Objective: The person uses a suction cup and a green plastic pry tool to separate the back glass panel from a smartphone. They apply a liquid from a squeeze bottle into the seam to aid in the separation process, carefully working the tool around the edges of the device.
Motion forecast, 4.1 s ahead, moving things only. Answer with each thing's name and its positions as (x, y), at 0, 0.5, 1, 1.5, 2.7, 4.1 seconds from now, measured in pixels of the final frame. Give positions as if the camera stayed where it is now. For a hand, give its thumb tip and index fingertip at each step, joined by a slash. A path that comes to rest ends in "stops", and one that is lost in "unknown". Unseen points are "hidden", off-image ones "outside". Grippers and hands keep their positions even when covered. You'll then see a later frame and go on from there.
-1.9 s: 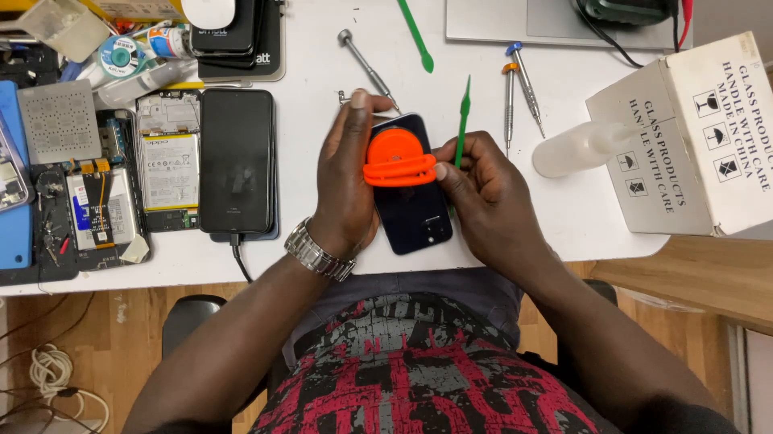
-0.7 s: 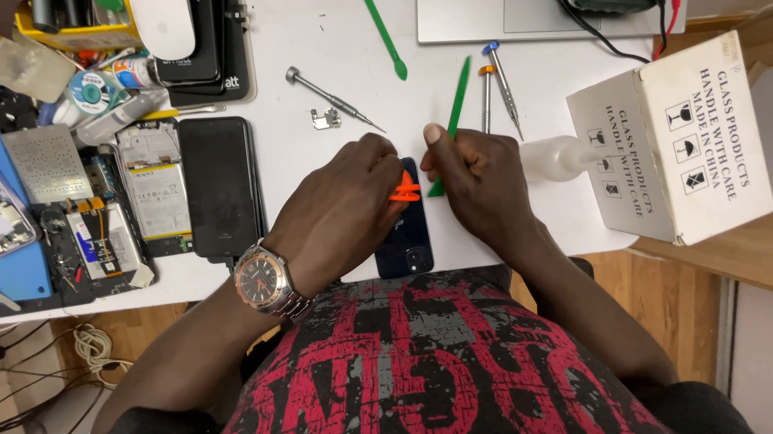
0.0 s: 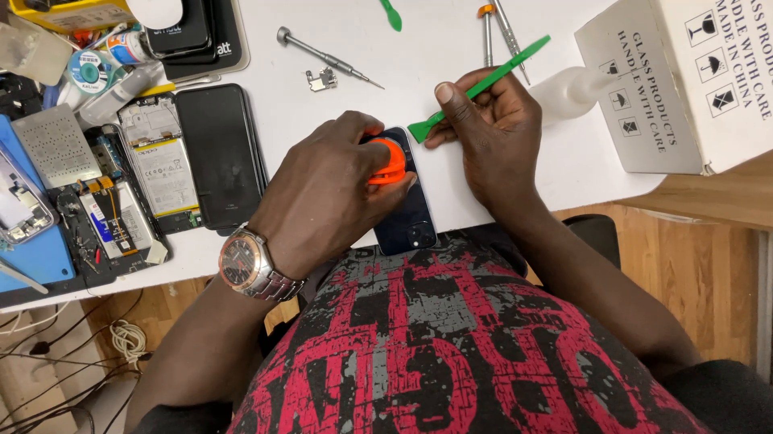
dark blue smartphone: (397, 195) (396, 189) (392, 187) (390, 188) (384, 188) (392, 177)
orange suction cup: (385, 163) (380, 159) (375, 156) (372, 157) (364, 158) (366, 144)
green flat-headed pry tool: (479, 88) (479, 107) (475, 119) (475, 129) (479, 159) (480, 129)
left hand: (406, 182)/(379, 175) (395, 175)/(376, 170) (390, 170)/(375, 161) (387, 170)/(372, 161) (379, 172)/(369, 162) (380, 154)/(368, 150)
right hand: (443, 89)/(451, 94) (440, 103)/(462, 106) (434, 117)/(455, 122) (433, 126)/(454, 133) (441, 160)/(459, 163) (438, 127)/(453, 128)

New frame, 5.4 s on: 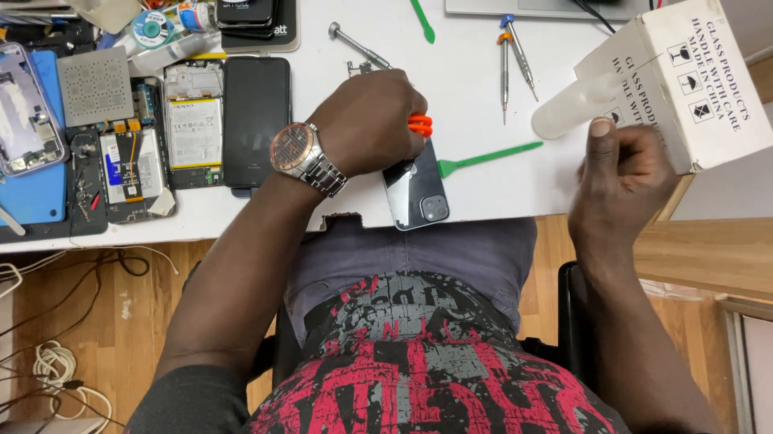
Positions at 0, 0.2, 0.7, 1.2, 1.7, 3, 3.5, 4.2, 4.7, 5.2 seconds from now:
dark blue smartphone: (411, 171) (414, 171) (421, 146) (431, 145) (433, 150) (430, 130) (428, 112) (419, 105) (417, 107) (420, 115)
orange suction cup: (418, 125) (426, 130) (424, 107) (432, 109) (430, 106) (427, 96) (423, 77) (414, 70) (417, 73) (422, 79)
needle-tip squeeze bottle: (572, 107) (577, 109) (526, 154) (515, 146) (514, 143) (486, 145) (484, 144) (480, 167) (498, 147) (470, 11)
left hand: (408, 142)/(385, 137) (415, 144)/(397, 142) (429, 122)/(415, 124) (432, 120)/(432, 119) (426, 116)/(410, 117) (430, 104)/(409, 112) (421, 90)/(404, 98) (408, 82)/(400, 86) (407, 86)/(401, 89) (407, 89)/(400, 88)
right hand: (602, 121)/(600, 156) (551, 111)/(629, 76) (512, 149)/(537, 110) (494, 140)/(523, 107) (485, 137)/(522, 100) (470, 142)/(475, 109) (467, 139)/(465, 115) (465, 171)/(465, 142) (480, 156)/(495, 124) (456, 32)/outside

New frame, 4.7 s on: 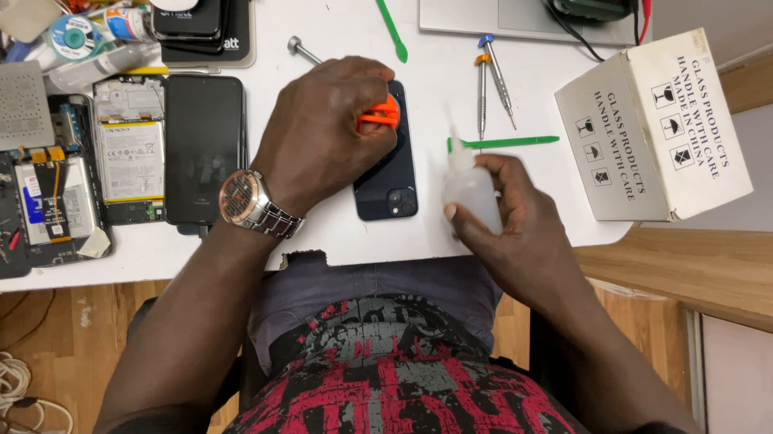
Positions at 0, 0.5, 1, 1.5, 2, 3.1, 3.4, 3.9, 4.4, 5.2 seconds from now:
dark blue smartphone: (383, 152) (385, 163) (372, 175) (376, 131) (378, 142) (365, 150) (358, 150) (358, 152) (360, 154) (351, 154)
orange suction cup: (382, 115) (387, 124) (373, 130) (393, 101) (398, 102) (389, 107) (379, 106) (389, 112) (389, 114) (386, 108)
needle-tip squeeze bottle: (471, 197) (439, 52) (422, 43) stops
left hand: (371, 128)/(365, 131) (370, 132)/(361, 134) (392, 154)/(381, 106) (325, 34)/(401, 54) (345, 41)/(410, 107) (354, 46)/(386, 94) (343, 43)/(387, 98) (355, 46)/(404, 103) (357, 48)/(400, 103) (350, 48)/(407, 83)
right hand: (451, 209)/(468, 171) (426, 71)/outside (382, 153)/(382, 99) (417, 126)/(424, 111) (379, 89)/(419, 103) (371, 95)/(421, 114) (379, 106)/(404, 103) (380, 111)/(422, 121) (380, 109)/(424, 125) (380, 100)/(424, 122)

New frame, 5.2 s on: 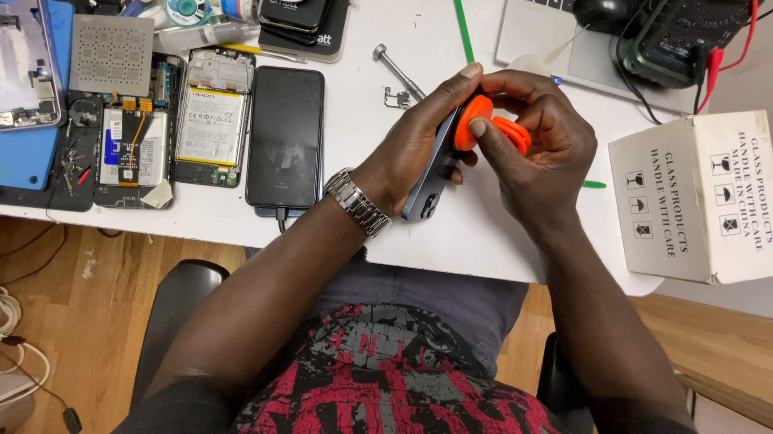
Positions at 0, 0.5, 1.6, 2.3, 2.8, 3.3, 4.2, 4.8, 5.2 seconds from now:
dark blue smartphone: (437, 160) (437, 161) (444, 156) (441, 158) (426, 157) (415, 173) (445, 143) stops
orange suction cup: (481, 125) (481, 129) (470, 121) (450, 121) (412, 128) (396, 171) (441, 178) stops
left hand: (472, 67)/(499, 107) (469, 74)/(499, 104) (433, 63)/(483, 112) (414, 80)/(475, 96) (381, 110)/(402, 95) (391, 164)/(403, 142) (443, 189)/(422, 180) (445, 187)/(428, 194) (437, 181)/(414, 185)
right hand: (479, 117)/(512, 145) (475, 125)/(506, 147) (530, 101)/(623, 44) (514, 122)/(526, 96) (422, 207)/(452, 116) (430, 187)/(423, 156) (456, 212)/(468, 145) (446, 220)/(469, 151) (442, 219)/(466, 152)

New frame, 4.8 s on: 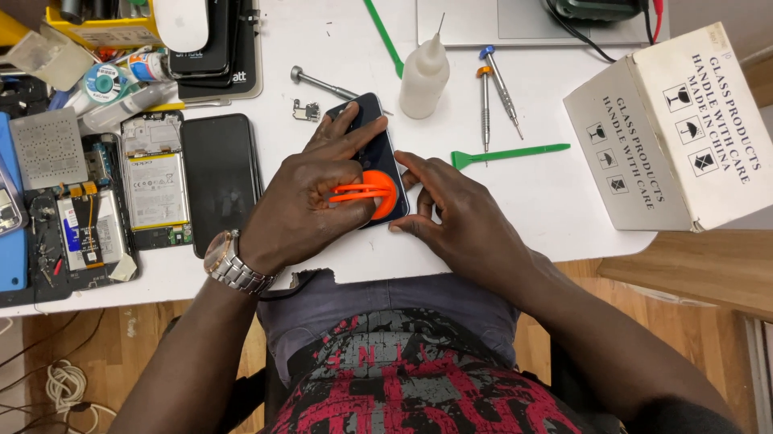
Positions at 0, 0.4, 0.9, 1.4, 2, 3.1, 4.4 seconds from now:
dark blue smartphone: (371, 158) (366, 158) (366, 157) (367, 160) (366, 159) (390, 169) (413, 167)
orange suction cup: (372, 193) (368, 192) (371, 191) (374, 195) (371, 195) (387, 188) (409, 184)
silver screwdriver: (331, 88) (331, 88) (331, 88) (331, 88) (331, 88) (331, 88) (379, 31)
left hand: (373, 202)/(357, 214) (363, 198)/(336, 210) (378, 230)/(369, 178) (381, 227)/(366, 189) (378, 226)/(365, 184) (383, 201)/(381, 184) outside/(363, 7)
right hand: (394, 229)/(395, 155) (390, 229)/(393, 158) (398, 221)/(394, 163) (397, 228)/(395, 164) (393, 231)/(396, 160) (394, 203)/(392, 156) (420, 192)/(425, 164)

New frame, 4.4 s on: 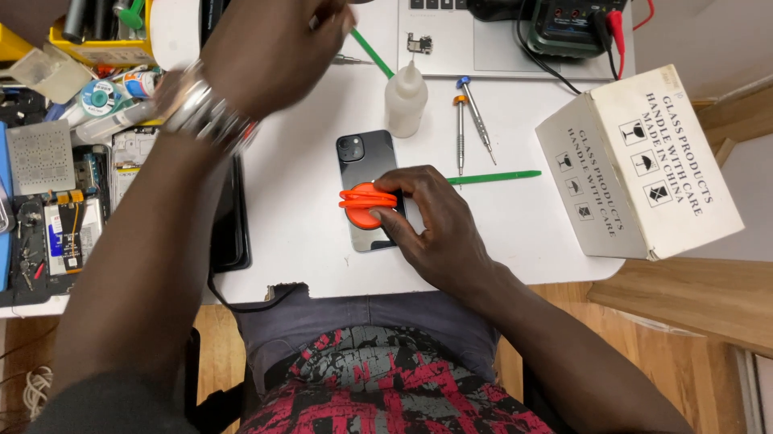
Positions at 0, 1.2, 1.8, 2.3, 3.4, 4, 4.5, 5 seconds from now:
dark blue smartphone: (371, 187) (341, 199) (341, 199) (361, 192) (340, 216) (337, 212) (331, 209) (333, 203)
orange suction cup: (366, 203) (312, 192) (364, 191) (373, 291) (340, 197) (314, 186) (322, 177) (327, 176)
silver screwdriver: (348, 59) (296, 50) stops
left hand: (338, 19)/(329, 38) (288, 152)/(315, 165) (303, 184)/(319, 126) (374, 184)/(327, 148) (307, 162)/(380, 192) (305, 163)/(362, 169) (295, 162)/(346, 165) (289, 151)/(357, 136)
right hand: (377, 211)/(382, 184) (313, 245)/(332, 169) (385, 187)/(389, 155) (352, 266)/(348, 265) (363, 182)/(365, 177) (321, 182)/(334, 182) (330, 183)/(340, 198) (335, 213)/(331, 149)

